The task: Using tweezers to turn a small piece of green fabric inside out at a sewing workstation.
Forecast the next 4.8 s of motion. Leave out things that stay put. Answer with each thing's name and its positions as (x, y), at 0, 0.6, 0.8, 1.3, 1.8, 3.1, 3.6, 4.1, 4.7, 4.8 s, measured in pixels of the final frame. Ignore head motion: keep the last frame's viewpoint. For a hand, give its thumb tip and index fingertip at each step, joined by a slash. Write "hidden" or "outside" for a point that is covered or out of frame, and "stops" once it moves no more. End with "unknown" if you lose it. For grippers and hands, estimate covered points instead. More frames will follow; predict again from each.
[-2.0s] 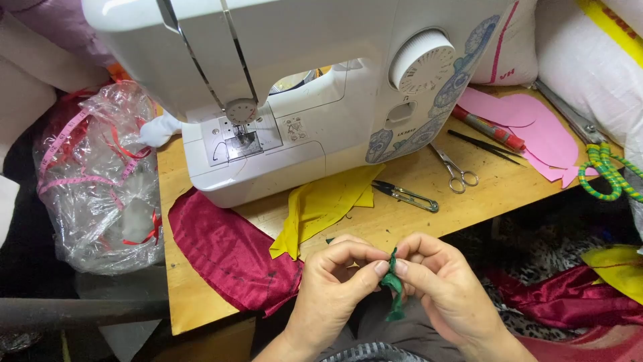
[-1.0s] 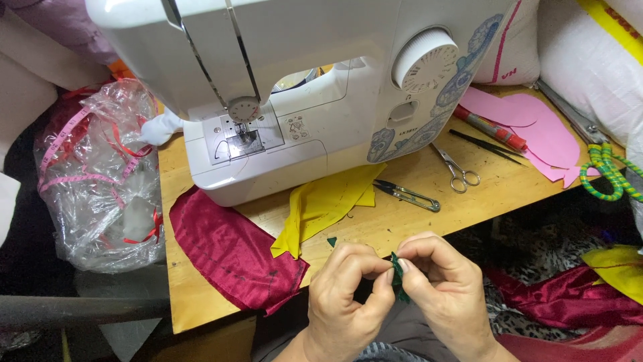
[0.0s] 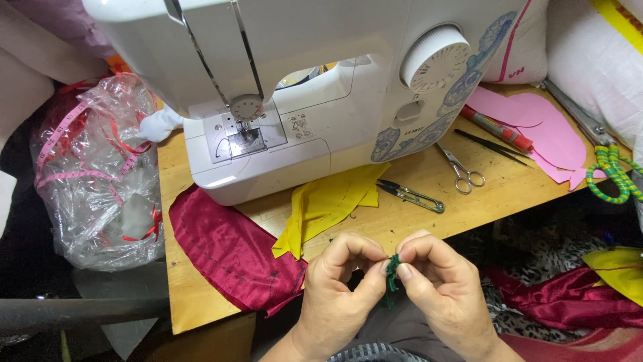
small dark green fabric piece: (392, 275) (399, 271) (400, 273) (397, 265) (390, 252) (409, 240) (396, 258) (395, 264) (402, 269) (402, 268)
long black tweezers: (492, 146) (492, 146) (492, 146) (492, 146) (492, 146) (477, 247) (517, 247) (503, 257) (501, 261) (504, 268)
left hand: (389, 264)/(379, 259) (391, 269)/(389, 261) (390, 278)/(391, 270) (389, 271)/(387, 248) (382, 246)/(384, 247) (402, 228)/(398, 226) (384, 234)/(381, 234) (388, 250)/(381, 247) (390, 259)/(383, 257) (390, 259)/(384, 258)
right hand: (401, 268)/(402, 267) (401, 272)/(409, 270) (399, 273)/(396, 264) (403, 269)/(405, 251) (396, 255)/(400, 250) (462, 255)/(453, 241) (481, 257)/(517, 232) (469, 259)/(466, 239) (465, 261)/(458, 249) (467, 268)/(459, 255)

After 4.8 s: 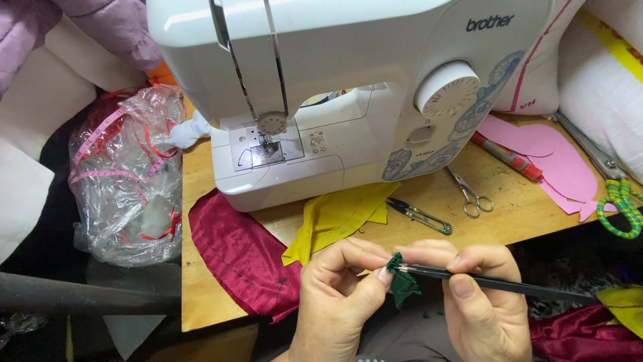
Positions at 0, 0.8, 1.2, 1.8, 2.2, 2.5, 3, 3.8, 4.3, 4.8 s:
small dark green fabric piece: (402, 280) (400, 266) (401, 257) (401, 261) (401, 264) (396, 265) (391, 265) (400, 271) (399, 269) (400, 262)
long black tweezers: (496, 285) (481, 306) (457, 306) (486, 305) (495, 299) (489, 276) (476, 259) (480, 259) (478, 256) (491, 262)
left hand: (391, 271)/(385, 269) (391, 270)/(388, 269) (399, 266)/(393, 264) (388, 253)/(386, 254) (389, 256)/(384, 254) (388, 255)/(384, 253) (385, 253)/(380, 250) (392, 260)/(388, 254) (394, 258)/(391, 255) (394, 251)/(390, 247)
right hand: (463, 284)/(455, 271) (459, 296)/(457, 282) (445, 306)/(438, 285) (456, 300)/(433, 261) (463, 294)/(440, 261) (469, 277)/(443, 256) (466, 262)/(443, 246) (465, 262)/(447, 252) (464, 260)/(447, 253) (457, 257)/(445, 250)

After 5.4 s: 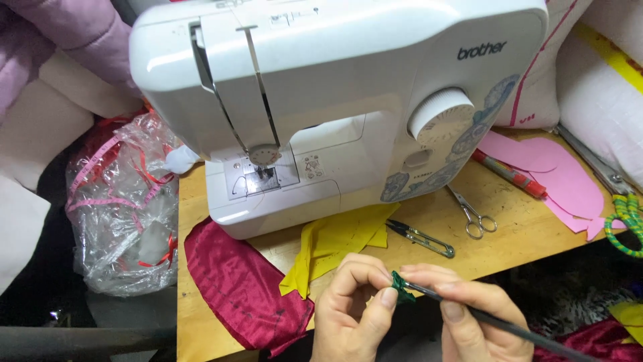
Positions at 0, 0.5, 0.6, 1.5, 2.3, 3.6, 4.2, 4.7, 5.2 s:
small dark green fabric piece: (401, 288) (392, 277) (392, 274) (389, 279) (395, 295) (408, 289) (413, 281) (414, 287) (415, 288)
long black tweezers: (492, 321) (416, 305) (417, 306) (538, 291) (532, 284) (472, 345) (485, 302) (470, 286) (465, 290)
left hand: (390, 291)/(387, 287) (385, 273)/(382, 279) (387, 270)/(379, 275) (380, 271)/(373, 269) (386, 280)/(378, 276) (409, 294)/(400, 297) (411, 284)/(403, 273) (410, 282)/(402, 267) (414, 280)/(405, 279)
right hand: (449, 306)/(442, 291) (408, 315)/(405, 299) (414, 320)/(408, 303) (485, 298)/(492, 233) (489, 299)/(504, 266) (446, 335)/(458, 331) (452, 301)/(463, 290) (446, 288)/(454, 278) (442, 294)/(450, 283)

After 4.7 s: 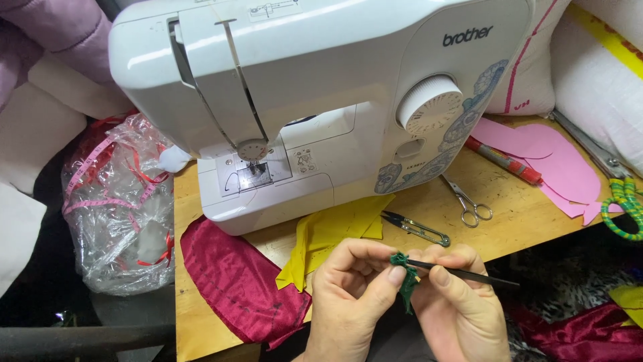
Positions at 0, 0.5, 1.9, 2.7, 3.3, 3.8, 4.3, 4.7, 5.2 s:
small dark green fabric piece: (405, 276) (407, 277) (380, 267) (374, 279) (373, 280) (371, 280) (370, 280) (374, 281) (369, 288)
long black tweezers: (461, 274) (457, 277) (431, 311) (430, 309) (427, 307) stops
left hand: (401, 271)/(393, 256) (405, 269)/(397, 268) (378, 273)/(378, 264) (378, 270)/(376, 266) (376, 270)/(374, 266) (376, 269)/(373, 266) (375, 268)/(376, 268) (381, 275)/(376, 273) (378, 266)/(373, 270)
right hand: (438, 275)/(445, 265) (434, 282)/(442, 271) (419, 313)/(398, 284) (418, 312)/(399, 282) (417, 309)/(399, 282) (417, 312)/(396, 289) (414, 311)/(396, 289) (414, 311)/(395, 287) (408, 309)/(392, 289)

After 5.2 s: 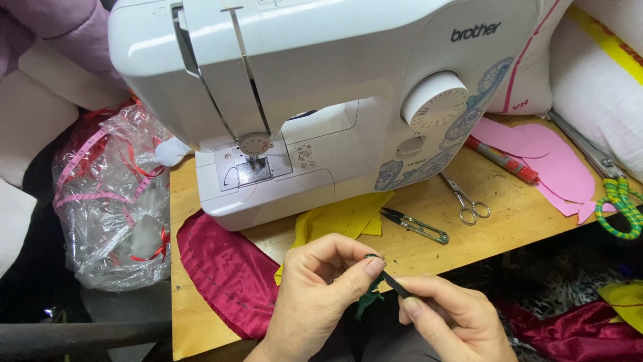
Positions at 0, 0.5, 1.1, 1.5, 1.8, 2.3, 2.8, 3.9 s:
small dark green fabric piece: (372, 285) (372, 256) (372, 263) (385, 276) (380, 277) (386, 272) (377, 272) (372, 265)
long black tweezers: (425, 307) (425, 296) (460, 297) (483, 278) (440, 269) (431, 252) (426, 251) (420, 266)
left hand: (381, 262)/(376, 267) (378, 268)/(370, 255) (372, 268)/(366, 247) (389, 286)/(380, 258) (394, 291)/(385, 259) (371, 278)/(383, 264) (389, 281)/(376, 274) (377, 270)/(368, 264)
right hand: (409, 305)/(393, 286) (422, 299)/(400, 276) (449, 300)/(440, 272) (429, 298)/(436, 278) (406, 277)/(406, 278) (408, 276)/(407, 274) (397, 275)/(398, 269) (395, 271)/(395, 268)

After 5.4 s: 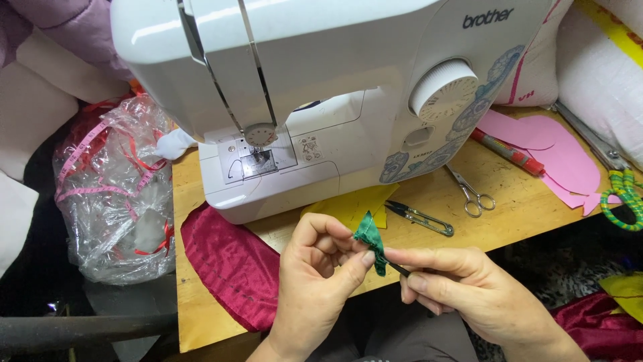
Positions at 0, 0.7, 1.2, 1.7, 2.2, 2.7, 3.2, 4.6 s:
small dark green fabric piece: (371, 241) (395, 262) (401, 269) (403, 274) (395, 274) (408, 275) (399, 277) (412, 263)
long black tweezers: (427, 285) (429, 293) (427, 294) (424, 294) (421, 295) hidden hidden (429, 301)
left hand: (372, 255)/(350, 239) (396, 281)/(391, 280) (383, 259)/(384, 255) (391, 268)/(389, 263) (385, 262)/(382, 261) (396, 277)/(394, 274) (390, 271)/(386, 268) (400, 276)/(383, 236)
right hand: (413, 283)/(385, 250) (398, 278)/(386, 250) (410, 284)/(400, 253) (415, 285)/(405, 260) (416, 294)/(402, 259) (419, 296)/(403, 257) (416, 299)/(400, 258) (437, 300)/(429, 251)

